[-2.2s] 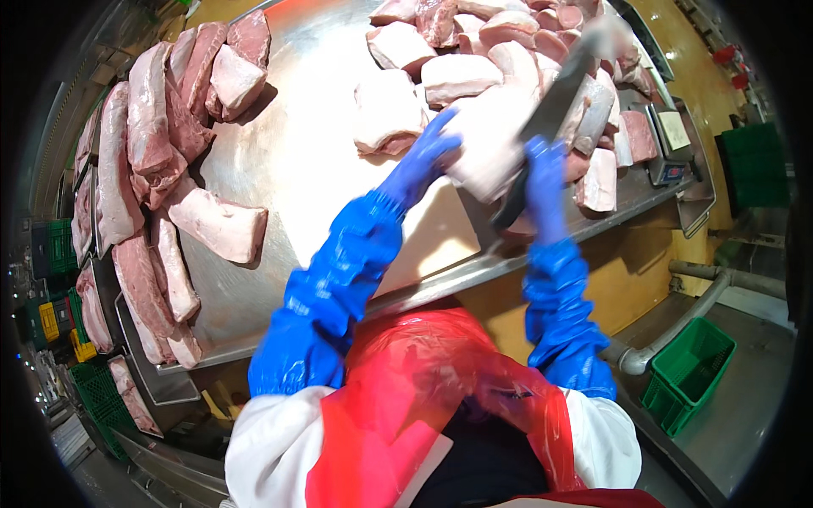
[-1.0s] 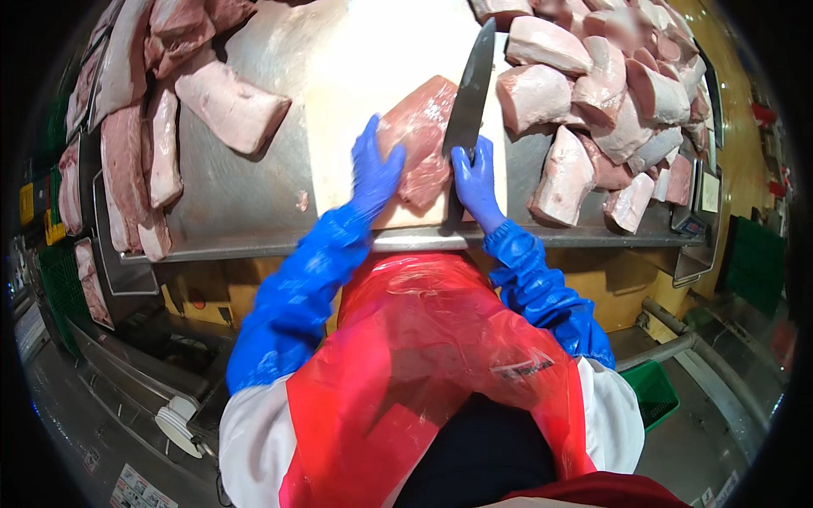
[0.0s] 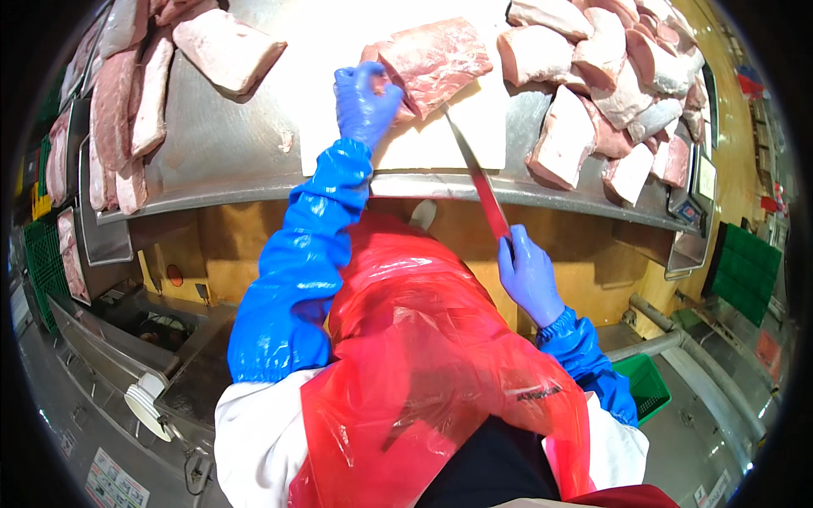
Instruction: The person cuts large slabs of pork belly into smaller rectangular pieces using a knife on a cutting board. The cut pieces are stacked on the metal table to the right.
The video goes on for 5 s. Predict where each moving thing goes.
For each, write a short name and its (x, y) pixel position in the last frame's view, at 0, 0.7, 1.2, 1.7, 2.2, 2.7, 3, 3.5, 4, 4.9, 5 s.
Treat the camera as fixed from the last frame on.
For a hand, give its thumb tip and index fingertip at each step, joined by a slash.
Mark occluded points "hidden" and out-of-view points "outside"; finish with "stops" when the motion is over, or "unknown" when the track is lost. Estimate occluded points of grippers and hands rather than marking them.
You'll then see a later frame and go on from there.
large butcher knife: (483, 188) (413, 84) (487, 169) (386, 63) (524, 108) (694, 92) (615, 121) (477, 65) (449, 57) (354, 24) (356, 27)
pork chunk with lean pink side: (432, 63) (441, 63) (428, 55) (428, 55) (471, 80) (644, 43) (624, 7) hidden hidden hidden hidden
small pork trimming: hidden (394, 91) (347, 61) (54, 240) hidden hidden hidden hidden hidden hidden hidden
pork belly slab: (229, 51) (229, 51) (229, 51) (229, 51) (229, 51) (229, 51) (229, 51) (215, 69) (254, 79) (328, 66) (328, 66)
left hand: (391, 87)/(377, 71) (384, 80)/(370, 79) (380, 56)/(377, 35) (94, 193)/(97, 190) (445, 67)/(438, 68) (611, 37)/(618, 26) (424, 31)/outside (220, 40)/(185, 38) (248, 113)/(255, 53) (334, 101)/(329, 43) (333, 99)/(328, 41)
right hand: (501, 240)/(507, 237) (431, 141)/(437, 133) (488, 220)/(495, 218) (412, 100)/(416, 103) (505, 124)/(505, 121) (674, 90)/(668, 87) (602, 144)/(596, 143) (475, 92)/(487, 83) (441, 78)/(451, 78) (372, 70)/(381, 63) (370, 68)/(380, 60)

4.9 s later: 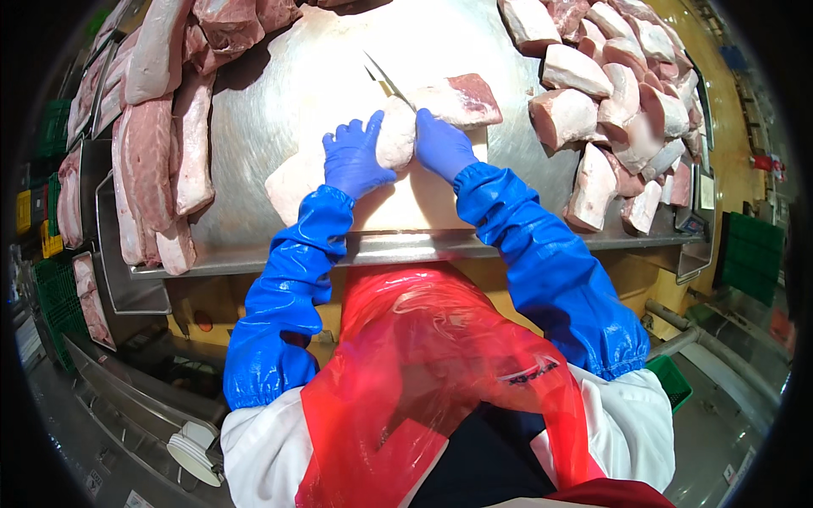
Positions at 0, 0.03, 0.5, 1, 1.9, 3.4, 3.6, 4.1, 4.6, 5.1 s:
large butcher knife: (399, 94) (401, 96) (450, 157) (341, 137) (584, 176) (549, 173) (553, 166) (541, 166) (507, 146) (398, 132)
pork belly slab: (379, 137) (379, 136) (343, 173) (327, 171) (540, 150) (518, 146) stops
pork belly slab: outside outside outside outside outside outside outside (418, 11) (383, 134) (372, 149)
cut pork piece: (457, 102) (457, 102) (491, 175) (584, 202) stops
cut pork piece: hidden hidden hidden (392, 149) (573, 154) (559, 169) stops
left hand: (392, 173)/(379, 115) (391, 171)/(377, 113) (300, 236)/(263, 181) (327, 208)/(307, 149) (526, 134)/(516, 122) outside outside (412, 4)/(406, 4) (267, 164)/(286, 158) (355, 181)/(350, 120)
right hand: (423, 141)/(429, 132) (420, 139)/(427, 129) (444, 220)/(453, 206) (366, 187)/(370, 180) (565, 189)/(571, 188) (527, 197)/(540, 197) (527, 197)/(540, 197) (523, 185)/(532, 185) (493, 179)/(493, 178) (406, 187)/(414, 174)

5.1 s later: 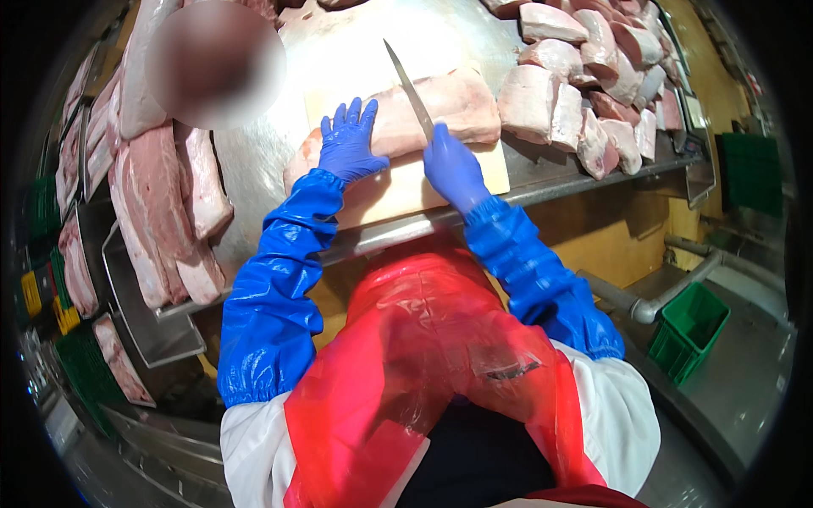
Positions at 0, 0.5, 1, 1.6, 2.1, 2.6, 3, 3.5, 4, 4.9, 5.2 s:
large butcher knife: (417, 104) (425, 137) (591, 181) (521, 128) (399, 83) (397, 85) (372, 73) (392, 81) (391, 81) (428, 91) (496, 111)
pork belly slab: (396, 123) (398, 111) (332, 134) (395, 109) (407, 110) (407, 110) (416, 103) (426, 95) (454, 87) (419, 88) (419, 88)
cut pork piece: hidden (457, 103) (506, 46) (494, 33) stops
small pork trimming: hidden hidden hidden hidden hidden hidden hidden (379, 126) (382, 116) (107, 309) hidden
left hand: (382, 160)/(366, 102) (374, 132)/(353, 89) (540, 89)/(523, 55) (442, 117)/(417, 70) (351, 177)/(306, 131) (321, 174)/(279, 136) (365, 159)/(341, 111) (377, 149)/(365, 119) (378, 138)/(366, 109) (134, 275)/(132, 283) (328, 97)/(307, 82)
right hand: (434, 154)/(439, 142) (443, 183)/(447, 176) (572, 202)/(571, 204) (518, 161)/(518, 163) (422, 126)/(427, 121) (420, 124)/(423, 120) (401, 125)/(404, 118) (422, 142)/(425, 133) (406, 118)/(407, 117) (426, 122)/(430, 126) (479, 132)/(480, 130)

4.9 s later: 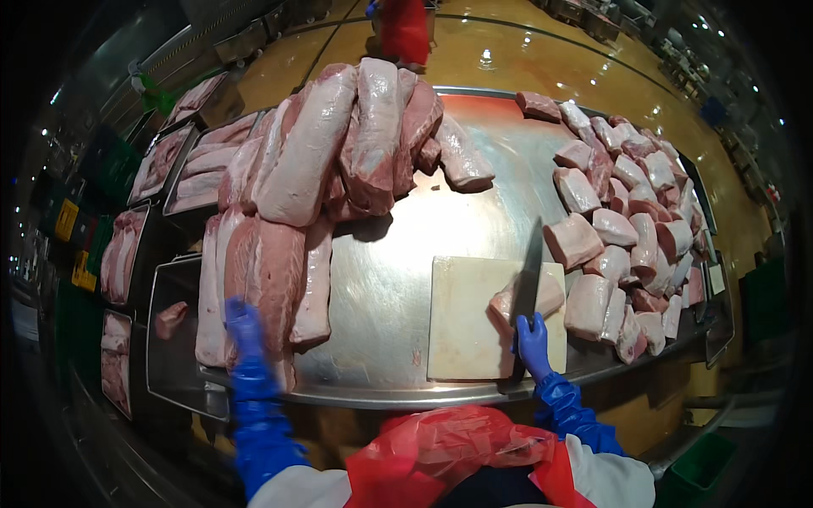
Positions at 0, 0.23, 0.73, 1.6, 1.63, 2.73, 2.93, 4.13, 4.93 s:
large butcher knife: (527, 292) (570, 314) (655, 263) (577, 289) (578, 296) (605, 298) (592, 299) (567, 379) (644, 339)
pork belly slab: (464, 155) (464, 155) (464, 155) (453, 142) (465, 152) (547, 289) (523, 334) (446, 300) (437, 275)
pork belly slab: (527, 298) (527, 298) (639, 263) (627, 251) stops
left hand: (214, 316)/(207, 319) (457, 276)/(446, 257) (624, 267)/(620, 261) (450, 127)/(418, 124) (455, 139)/(434, 136) (559, 263)/(559, 242) (551, 293)/(547, 274) (504, 310)/(493, 266) (527, 273)/(516, 243)
right hand: (519, 317)/(520, 320) (553, 330)/(553, 328) (643, 282)/(640, 278) (571, 333)/(575, 321) (572, 336)/(577, 325) (593, 334)/(594, 324) (586, 332)/(587, 323) (586, 406)/(589, 403) (629, 373)/(630, 376)

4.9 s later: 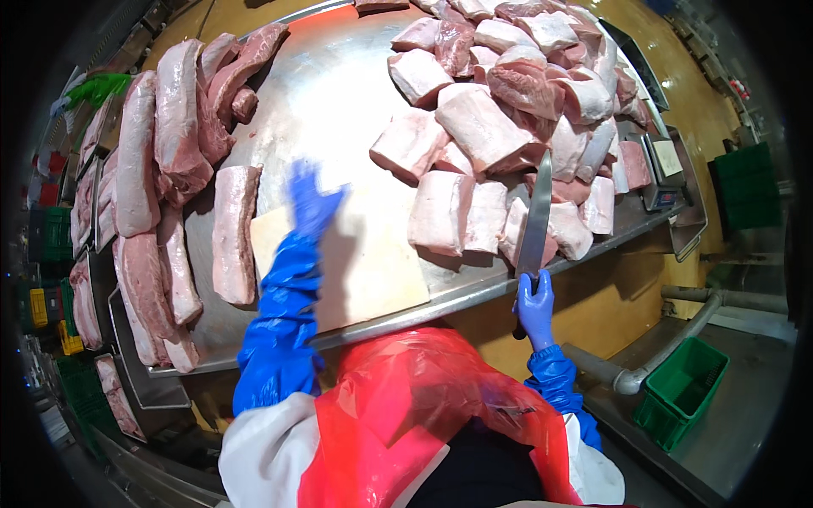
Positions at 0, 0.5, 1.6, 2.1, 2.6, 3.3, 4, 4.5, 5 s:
large butcher knife: (535, 231) (462, 245) (369, 309) (428, 215) (590, 193) (598, 218) (656, 304) (686, 283) (652, 234)
black-handled honing steel: hidden hidden hidden hidden (684, 161) (684, 161) (674, 169) (680, 210) (621, 334)
pork belly slab: (235, 232) (289, 216) (275, 208) (363, 266) (557, 154) (554, 171) hidden hidden hidden
cut pork piece: hidden hidden (363, 218) (400, 221) (577, 100) stops
left hand: (340, 189)/(318, 161) (299, 216)/(293, 184) (288, 207)/(275, 176) (352, 247)/(366, 227) (510, 150)/(501, 121) (540, 224)/(540, 196) (680, 182)/(674, 181) (679, 222)/(679, 218) (603, 353)/(603, 319)
right hand: (521, 278)/(525, 281) (456, 290)/(461, 289) (386, 346)/(394, 339) (425, 255)/(433, 240) (578, 200)/(578, 190) (590, 239)/(586, 237) (646, 312)/(642, 318) (672, 291)/(669, 297) (645, 273)/(625, 273)

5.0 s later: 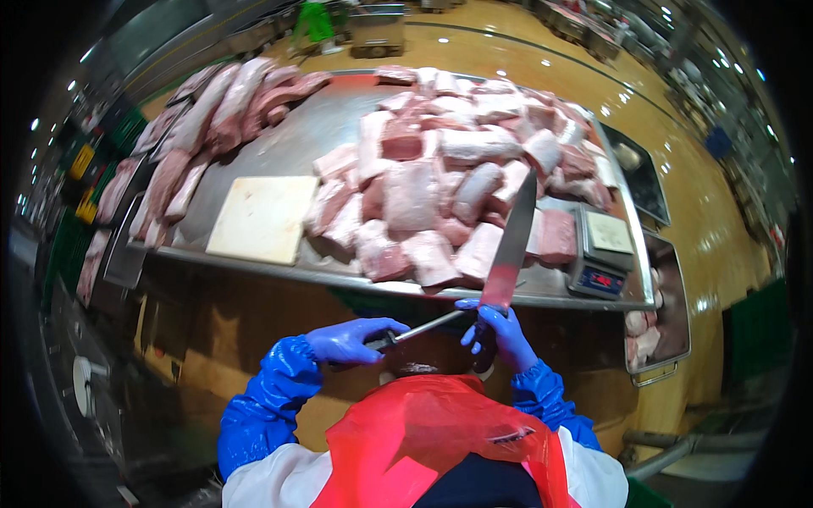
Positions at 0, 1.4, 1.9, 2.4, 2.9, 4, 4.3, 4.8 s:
large butcher knife: (507, 264) (105, 223) (131, 213) (158, 204) hidden (337, 193) (329, 195) (315, 202)
black-handled honing steel: (400, 337) (102, 259) (106, 231) (115, 229) (146, 219) (180, 189) stops
pork belly slab: (239, 102) (239, 102) (239, 102) (239, 102) (239, 102) (244, 96) (262, 106) (241, 200)
left hand: (385, 363)/(410, 334) (113, 256)/(105, 257) (108, 235)/(104, 229) (118, 239)/(114, 237) (153, 217)/(149, 210) (255, 107)/(245, 94) (269, 126)/(274, 124) (213, 211)/(234, 202)
right hand: (485, 306)/(466, 306) (118, 229)/(137, 243) (172, 244)/(186, 243) (163, 225)/(171, 227) (233, 222)/(249, 225) (313, 215)/(326, 226) (308, 212)/(318, 225) (295, 208)/(295, 216)

